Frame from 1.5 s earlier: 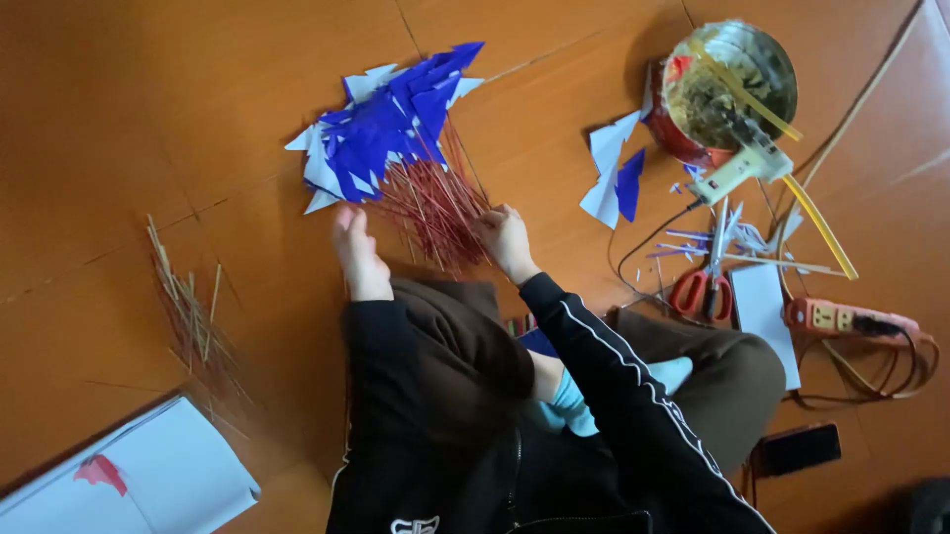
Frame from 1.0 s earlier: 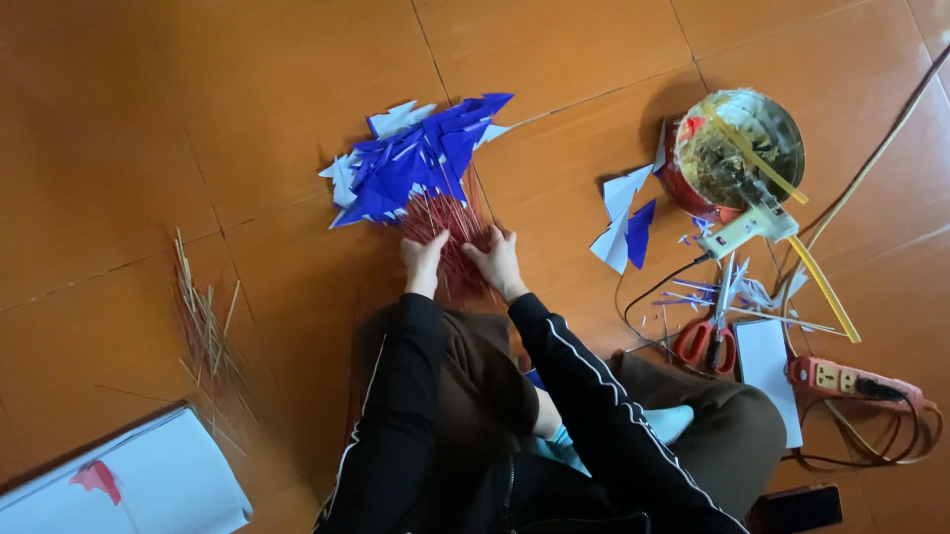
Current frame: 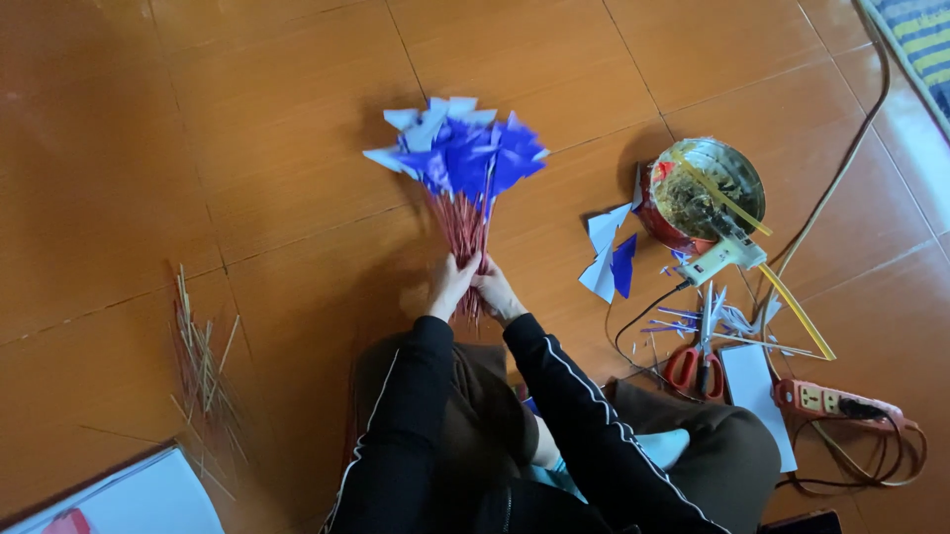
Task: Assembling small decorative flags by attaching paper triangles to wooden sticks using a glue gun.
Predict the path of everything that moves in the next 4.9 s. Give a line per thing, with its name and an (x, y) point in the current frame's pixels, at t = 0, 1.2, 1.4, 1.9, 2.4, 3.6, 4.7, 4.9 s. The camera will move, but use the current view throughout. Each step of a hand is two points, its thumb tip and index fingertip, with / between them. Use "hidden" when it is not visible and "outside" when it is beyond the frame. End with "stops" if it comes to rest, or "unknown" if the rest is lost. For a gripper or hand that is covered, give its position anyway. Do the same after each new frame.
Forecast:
bundle of blue and white paper flags on red sticks: (460, 185) (442, 180) (435, 178) (447, 176) (454, 178) (441, 194) stops
small bunch of long red-tipped sticks: hidden hidden hidden hidden hidden (366, 408) (352, 420) (341, 415)
single blue paper flag: hidden (374, 221) (358, 207) (353, 220) stops
left hand: (482, 248)/(463, 255) (443, 260)/(430, 253) (431, 252)/(424, 246) (434, 271)/(412, 263) (437, 260)/(399, 244) (337, 420)/(322, 415) (369, 439)/(355, 438) (354, 434)/(346, 435)
right hand: (458, 269)/(465, 241) (470, 266)/(485, 263) (451, 288)/(457, 273) (505, 340)/(507, 321) (509, 399)/(509, 390) (523, 385)/(520, 372) stops

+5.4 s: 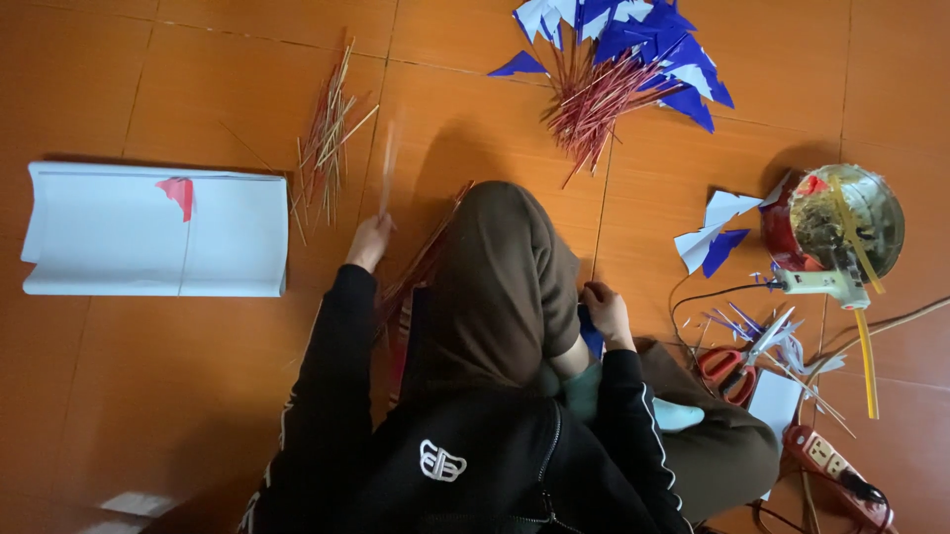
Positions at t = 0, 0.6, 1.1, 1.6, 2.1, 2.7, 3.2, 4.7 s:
small bunch of long red-tipped sticks: (383, 200) (371, 146) (359, 108) (422, 127) (398, 199) (340, 196) (335, 180) (414, 257)
stick with red frilled tip: hidden (374, 249) (364, 218) (422, 222) (448, 208) (442, 233) (361, 185) (333, 174)
left hand: (393, 213)/(388, 220) (376, 151)/(387, 168) (361, 114)/(378, 130) (431, 142)/(443, 157) (415, 237)/(412, 236) (354, 222)/(354, 227) (361, 205)/(377, 204) (412, 287)/(397, 279)
right hand: (583, 288)/(584, 283) (584, 286)/(587, 280) (612, 265)/(607, 256) (416, 253)/(419, 255) (437, 231)/(437, 242) (440, 240)/(440, 234) (412, 230)/(402, 214) (615, 267)/(618, 257)

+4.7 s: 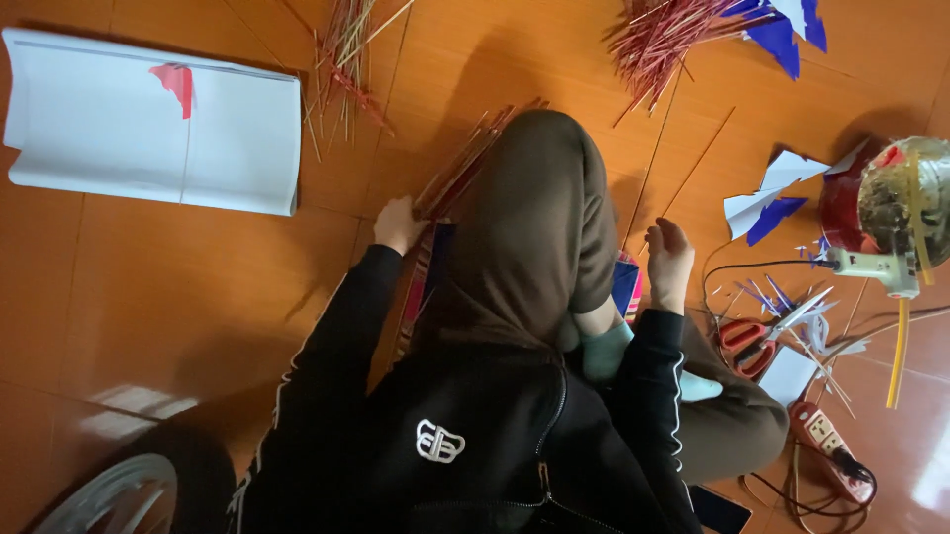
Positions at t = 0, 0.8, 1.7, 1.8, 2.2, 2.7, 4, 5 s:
small bunch of long red-tipped sticks: (433, 190) (421, 155) (406, 126) (401, 120) (447, 70) (805, 57) (850, 216) (928, 236)
left hand: (428, 223)/(413, 213) (433, 196)/(426, 195) (417, 155)/(417, 152) (423, 145)/(423, 143) (490, 103)/(490, 102) (897, 77)/(894, 74) outside/(910, 259) (877, 117)/(899, 129)
right hand: (654, 228)/(658, 217) (635, 234)/(640, 223) (631, 234)/(635, 223) (637, 232)/(639, 220) (627, 217)/(622, 223) (652, 197)/(649, 163) (760, 226)/(760, 216) (854, 255)/(846, 244)

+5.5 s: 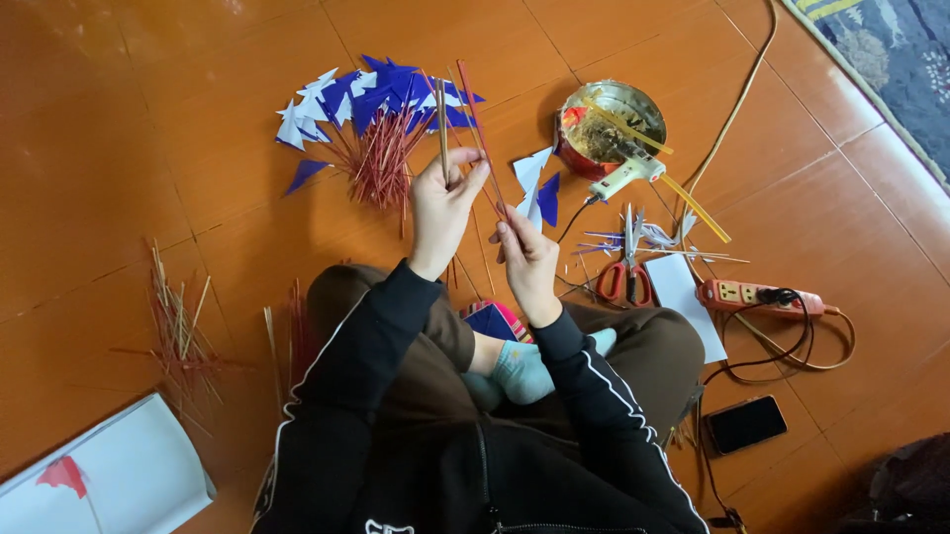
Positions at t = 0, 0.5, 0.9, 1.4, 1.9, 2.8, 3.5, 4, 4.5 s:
small bunch of long red-tipped sticks: (478, 163) (400, 152) (266, 148) (551, 193) (510, 178) (471, 233) (416, 223) (415, 231) (373, 201)
left hand: (483, 166)/(480, 158) (350, 99)/(352, 96) (238, 119)/(243, 118) (364, 178)/(378, 155) (523, 306)/(553, 299) (500, 233)/(503, 241) (432, 226)/(438, 237) (455, 253)/(457, 252) (415, 220)/(422, 223)
right hand: (504, 226)/(503, 206) (521, 221)/(512, 206) (594, 207)/(580, 208) (590, 166)/(582, 177) (493, 172)/(481, 176) (485, 249)/(488, 250) (499, 269)/(494, 269) (488, 265)/(488, 268) (440, 220)/(447, 225)

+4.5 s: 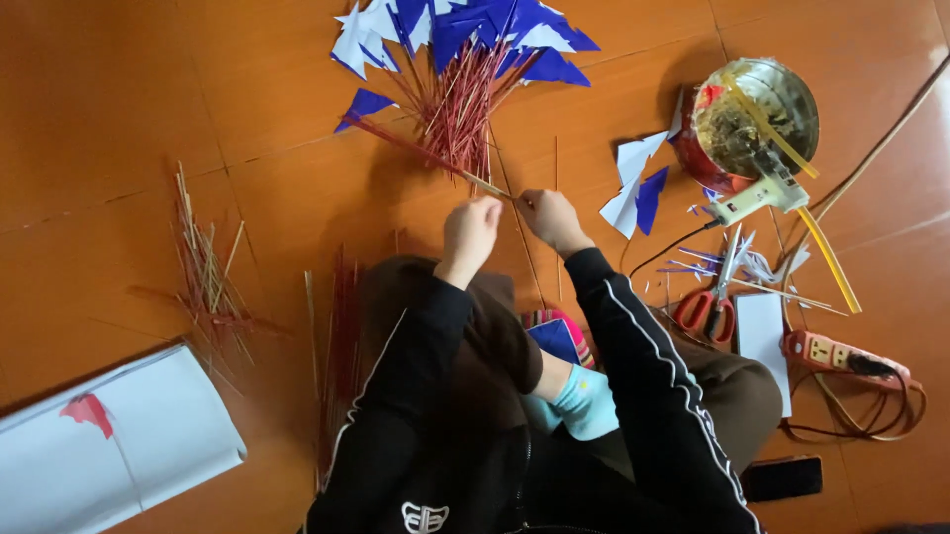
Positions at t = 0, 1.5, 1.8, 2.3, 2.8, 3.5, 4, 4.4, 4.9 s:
small bunch of long red-tipped sticks: (442, 163) (466, 161) (457, 149) (446, 124) (441, 129) (504, 217) (509, 254) (501, 249) (491, 258)
left hand: (495, 207)/(500, 210) (500, 213)/(495, 221) (488, 169)/(492, 176) (512, 192)/(517, 189) (520, 206)/(519, 210) (564, 236)/(566, 232) (567, 281)/(575, 279) (554, 268)/(568, 264) (570, 298)/(568, 299)
right hand: (518, 202)/(522, 207) (559, 195)/(584, 214) (547, 201)/(557, 222) (529, 141)/(548, 162) (522, 149)/(546, 169) (578, 240)/(587, 245) (581, 293)/(587, 298) (572, 275)/(575, 279) (584, 306)/(588, 316)

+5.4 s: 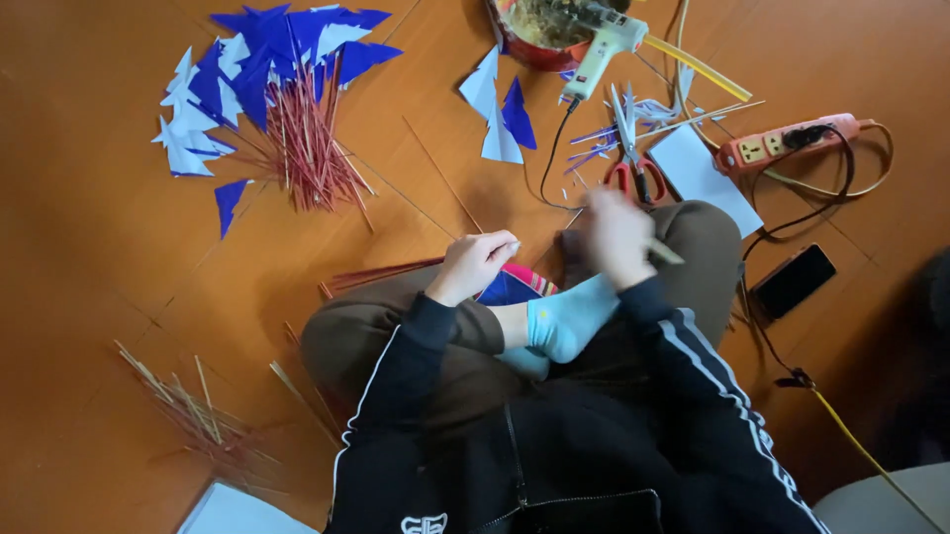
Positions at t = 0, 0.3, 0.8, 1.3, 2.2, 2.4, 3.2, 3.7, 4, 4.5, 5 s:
small bunch of long red-tipped sticks: (416, 267) (416, 228) (431, 189) (441, 186) (434, 190) stops
small knife with green handle: hidden hidden hidden hidden (715, 285) (714, 291) (644, 219) (504, 217) (491, 191) (483, 229) (501, 247)
left hand: (511, 244)/(514, 252) (508, 250)/(510, 252) (511, 249)/(512, 254) (503, 239)/(503, 239) (467, 201)/(472, 200) (408, 202)/(401, 195) (361, 212)/(361, 200) (366, 203)/(356, 194) (391, 199)/(388, 192) (373, 189)/(366, 185) (370, 205)/(378, 183)
right hand: (592, 212)/(588, 208) (779, 231)/(773, 229) (747, 223)/(750, 211) (592, 194)/(592, 194) (698, 309)/(710, 307) (702, 315)/(722, 304) (631, 236)/(633, 207) (501, 241)/(501, 238) (509, 212)/(507, 201) (482, 246)/(483, 237) (491, 262)/(490, 254)

